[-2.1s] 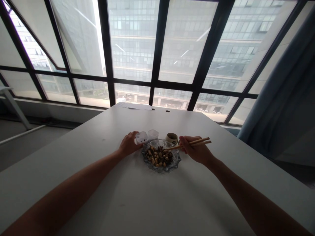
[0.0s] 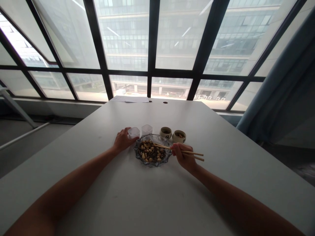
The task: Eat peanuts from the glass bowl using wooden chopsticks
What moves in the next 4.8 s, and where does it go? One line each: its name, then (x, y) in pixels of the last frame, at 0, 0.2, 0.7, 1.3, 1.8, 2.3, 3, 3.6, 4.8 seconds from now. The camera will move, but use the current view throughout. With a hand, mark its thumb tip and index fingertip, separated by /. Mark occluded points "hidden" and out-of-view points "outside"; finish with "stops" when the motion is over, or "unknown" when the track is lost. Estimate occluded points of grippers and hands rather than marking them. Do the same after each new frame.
wooden chopsticks: (178, 151) (181, 147) (183, 145) (220, 133) (224, 131) (222, 132) (210, 139) (181, 144) (180, 157)
pale peanut: hidden hidden (157, 141) (182, 128) (188, 132) hidden hidden hidden hidden
left hand: (137, 137)/(131, 129) (136, 137)/(130, 129) (137, 137)/(130, 129) (133, 134)/(129, 123) (184, 144)/(179, 130) (185, 148)/(184, 134) (162, 128)/(161, 121) (133, 135)/(126, 125) (132, 137)/(127, 129)
right hand: (174, 144)/(171, 152) (181, 138)/(176, 146) (188, 136)/(181, 145) (221, 121)/(209, 131) (221, 118)/(212, 130) (218, 122)/(209, 133) (201, 126)/(196, 141) (177, 137)/(175, 146) (176, 152)/(173, 157)

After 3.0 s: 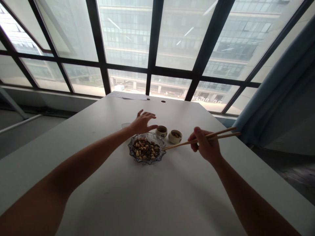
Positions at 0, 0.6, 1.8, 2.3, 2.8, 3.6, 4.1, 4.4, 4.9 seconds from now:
wooden chopsticks: (203, 139) (175, 143) (173, 155) (171, 155) (170, 156) (172, 154) (174, 155) (174, 156) (176, 151)
left hand: (158, 126)/(157, 119) (128, 131)/(121, 121) (127, 133)/(123, 125) (128, 133)/(123, 125) (129, 133)/(124, 125) (130, 134)/(125, 126) stops
right hand: (195, 126)/(189, 141) (171, 135)/(169, 144) (169, 151)/(166, 155) (167, 152)/(165, 154) (168, 151)/(164, 155) (169, 147)/(166, 155) (171, 147)/(167, 154) (168, 149)/(165, 157) (171, 143)/(168, 152)

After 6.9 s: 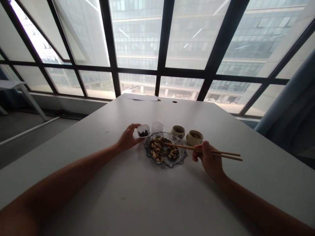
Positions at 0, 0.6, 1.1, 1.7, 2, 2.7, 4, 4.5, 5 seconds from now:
wooden chopsticks: (202, 150) (205, 159) (205, 150) (187, 148) (170, 132) (189, 146) (194, 147) (193, 146) (193, 150)
right hand: (204, 142)/(195, 149) (201, 152)/(194, 155) (207, 141)/(197, 148) (180, 145)/(175, 147) (160, 128)/(161, 135) (178, 141)/(180, 150) (182, 139)/(185, 152) (180, 140)/(184, 151) (181, 141)/(183, 154)

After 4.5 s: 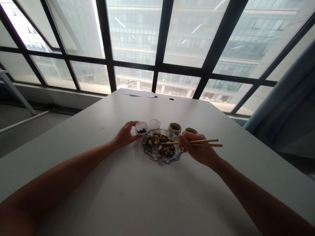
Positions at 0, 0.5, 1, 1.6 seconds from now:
wooden chopsticks: (190, 143) (190, 147) (187, 148) (192, 134)
right hand: (177, 137)/(181, 148) (179, 138)/(180, 150) (174, 143)/(179, 154) (193, 123)/(187, 133)

